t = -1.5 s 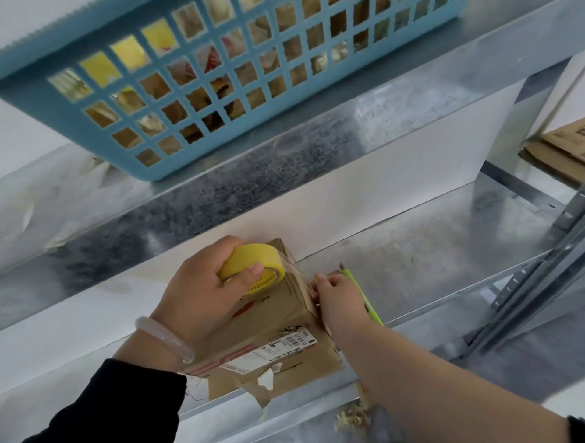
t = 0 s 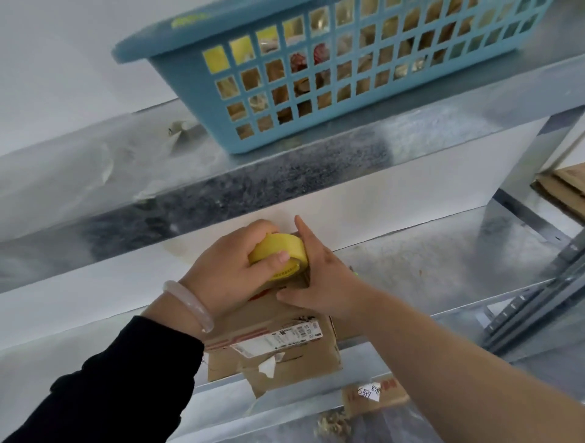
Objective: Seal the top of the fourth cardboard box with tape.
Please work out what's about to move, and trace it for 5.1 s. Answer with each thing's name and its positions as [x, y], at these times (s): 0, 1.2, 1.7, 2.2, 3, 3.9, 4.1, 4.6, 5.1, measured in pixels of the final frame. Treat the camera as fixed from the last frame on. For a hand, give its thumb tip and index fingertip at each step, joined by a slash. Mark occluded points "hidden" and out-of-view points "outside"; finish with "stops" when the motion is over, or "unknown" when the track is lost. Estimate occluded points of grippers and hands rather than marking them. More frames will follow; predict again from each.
yellow tape roll: [279, 257] [196, 275] [163, 286] [177, 306] [186, 313] [182, 316] [169, 322] [183, 336] [173, 343]
left hand: [286, 254]/[283, 237] [215, 272]/[208, 257] [178, 273]/[168, 280] [183, 295]/[182, 299] [197, 297]/[194, 302] [192, 301]/[198, 287] [177, 310]/[181, 293] [201, 317]/[203, 286] [182, 319]/[184, 301]
right hand: [276, 293]/[297, 214] [277, 293]/[277, 246] [278, 293]/[279, 247] [275, 292]/[279, 247] [263, 265]/[278, 236] [186, 343]/[202, 275] [185, 346]/[201, 277] stops

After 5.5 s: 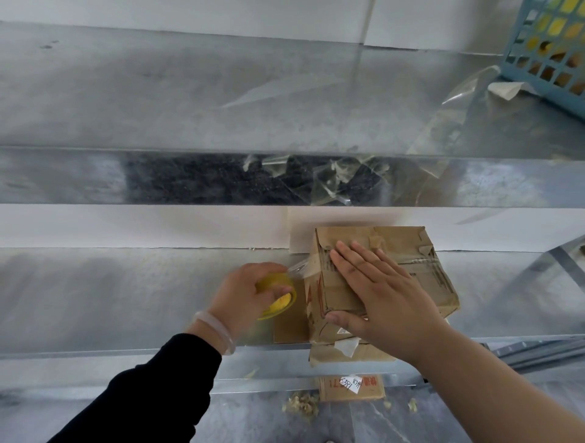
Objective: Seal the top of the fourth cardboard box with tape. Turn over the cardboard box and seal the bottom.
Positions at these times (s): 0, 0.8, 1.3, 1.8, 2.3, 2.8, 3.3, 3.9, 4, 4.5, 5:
yellow tape roll: [274, 295] [294, 310] [290, 308] [286, 304] [284, 300] [289, 300] [288, 304] [259, 304] [255, 304] [234, 303] [241, 312]
brown cardboard box with red stripe and white label: [378, 289] [378, 289] [378, 289] [378, 289] [378, 289] [378, 289] [378, 289] [378, 289] [378, 289] [378, 289] [398, 290]
green utility knife: [448, 326] [448, 326] [444, 292] [381, 317] [304, 280] [307, 281] [306, 281] [514, 278] [518, 272] hidden hidden
left hand: [288, 288]/[289, 269] [301, 288]/[303, 289] [294, 289]/[301, 290] [301, 283]/[302, 275] [295, 281]/[293, 285] [302, 284]/[300, 286] [300, 287]/[299, 290] [256, 281]/[254, 287] [257, 290]/[254, 298] [267, 316]/[263, 302] [341, 260]/[320, 243]
right hand: [327, 311]/[333, 246] [484, 286]/[474, 276] [450, 311]/[446, 310] [372, 345]/[375, 293] [320, 328]/[308, 264] [325, 330]/[310, 266] [319, 329]/[309, 268] [501, 313]/[520, 261] [516, 298]/[533, 261] [449, 307]/[447, 280] [433, 242]/[418, 237]

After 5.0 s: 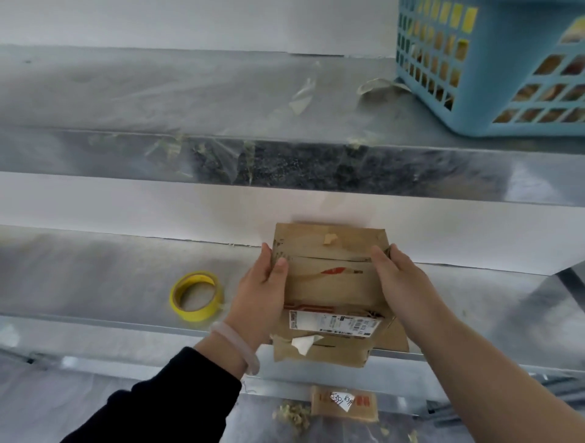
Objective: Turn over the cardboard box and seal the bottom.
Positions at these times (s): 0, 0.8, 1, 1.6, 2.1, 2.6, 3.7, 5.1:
brown cardboard box with red stripe and white label: [331, 288] [330, 290] [330, 290] [331, 297] [331, 297] [331, 297] [331, 291] [313, 270]
left hand: [281, 255]/[270, 239] [281, 242]/[273, 240] [281, 246]/[280, 248] [318, 273]/[322, 255] [313, 273]/[304, 237] [321, 283]/[323, 260] [302, 276]/[265, 236] [288, 339]/[256, 266]
right hand: [368, 243]/[372, 240] [383, 246]/[374, 234] [371, 241]/[367, 243] [352, 280]/[345, 255] [356, 281]/[368, 244] [356, 289]/[341, 260] [371, 291]/[385, 251] [315, 350]/[334, 275]

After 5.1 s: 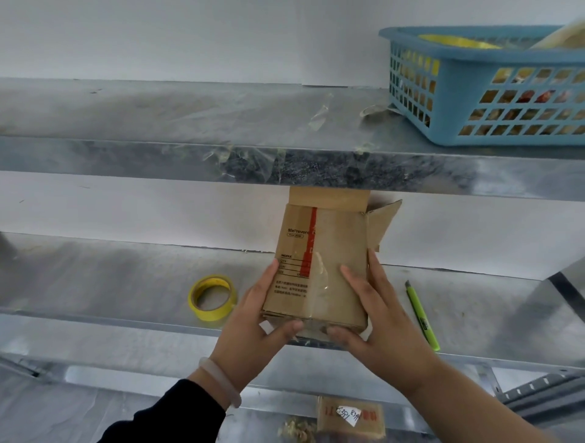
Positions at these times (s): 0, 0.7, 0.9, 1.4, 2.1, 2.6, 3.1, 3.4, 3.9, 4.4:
yellow tape roll: [212, 298] [212, 298] [212, 298] [210, 299] [231, 260] [220, 275] [214, 287] [224, 291] [231, 291] [240, 295]
left hand: [303, 323]/[274, 260] [301, 300]/[286, 260] [302, 314]/[284, 263] [205, 328]/[215, 316] [232, 279]/[239, 270] [231, 287]/[231, 278] [207, 285]/[210, 290] [224, 292]/[223, 294] [235, 292]/[232, 288] [258, 297]/[243, 290]
right hand: [327, 332]/[343, 264] [338, 319]/[340, 267] [337, 318]/[336, 277] [322, 307]/[320, 270] [262, 268]/[262, 260] [272, 270]/[267, 280] [303, 266]/[296, 275] [309, 279]/[320, 275] [382, 292]/[392, 289] [393, 311]/[399, 310]

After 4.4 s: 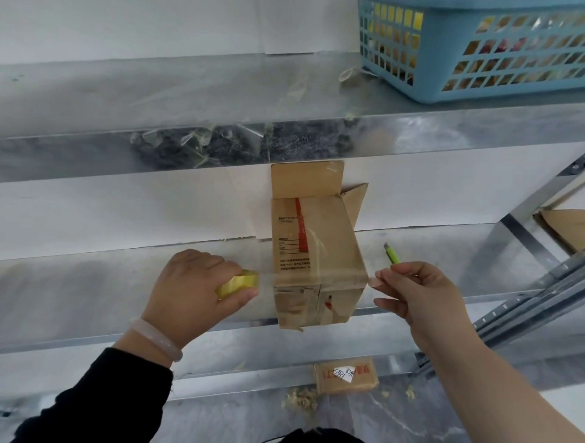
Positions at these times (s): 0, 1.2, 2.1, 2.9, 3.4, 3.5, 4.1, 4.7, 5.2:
yellow tape roll: [235, 284] [255, 283] [255, 284] [253, 285] [249, 288] [247, 289] [229, 295] [234, 300] [236, 295]
left hand: [256, 282]/[236, 279] [269, 285]/[250, 285] [270, 286]/[252, 285] [269, 286]/[254, 284] [267, 287]/[254, 289] [262, 287]/[252, 289] [248, 297]/[240, 277] [250, 295]/[256, 280] [264, 290]/[268, 292]
right hand: [384, 272]/[389, 269] [352, 277]/[351, 278] [354, 274]/[350, 250] [342, 275]/[336, 253] [278, 285]/[269, 265] [280, 287]/[267, 268] [272, 282]/[268, 270] [263, 285]/[269, 273] [273, 269]/[273, 269]

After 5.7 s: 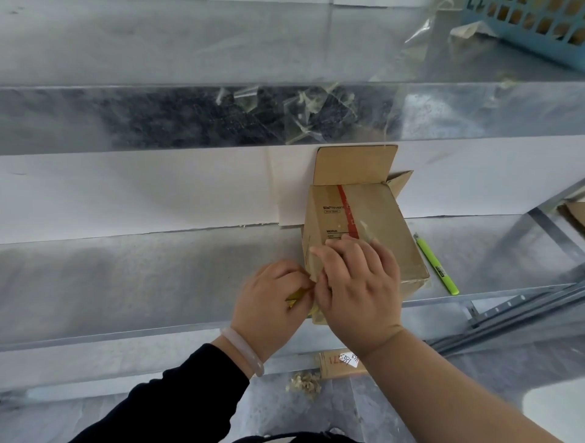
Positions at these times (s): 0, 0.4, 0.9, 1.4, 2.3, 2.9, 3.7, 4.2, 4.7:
yellow tape roll: [296, 297] [298, 303] [298, 304] [305, 303] [305, 302] [301, 303] [295, 299] [293, 304] [262, 286]
green utility knife: [437, 265] [437, 265] [437, 265] [437, 265] [428, 255] [406, 297] [322, 298] [328, 295] [414, 303]
left hand: [312, 288]/[313, 289] [305, 287]/[304, 286] [306, 285]/[306, 286] [315, 288]/[316, 288] [309, 289]/[314, 291] [311, 290]/[313, 283] [310, 291]/[307, 291] [300, 286]/[299, 289] [271, 275]/[271, 275]
right hand: [325, 262]/[322, 247] [315, 267]/[326, 245] [320, 269]/[326, 246] [329, 266]/[319, 238] [433, 272]/[437, 267] [402, 337]/[396, 290] [344, 362]/[340, 304] [344, 359]/[343, 289] [408, 339]/[417, 289]

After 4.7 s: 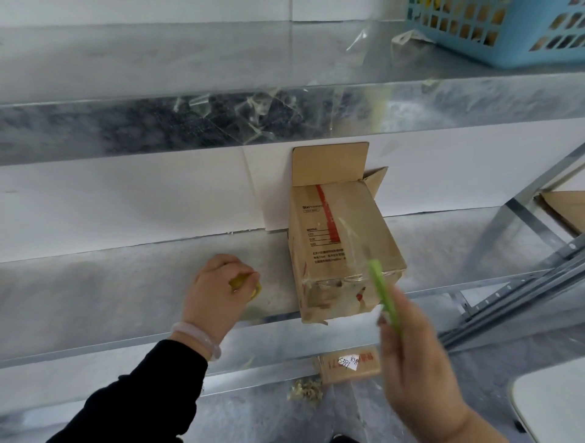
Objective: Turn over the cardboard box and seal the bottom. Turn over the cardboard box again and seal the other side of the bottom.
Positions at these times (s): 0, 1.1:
green utility knife: [383, 290] [434, 268]
left hand: [255, 276]/[255, 276] [335, 257]/[300, 227]
right hand: [381, 325]/[384, 276] [385, 256]/[395, 226]

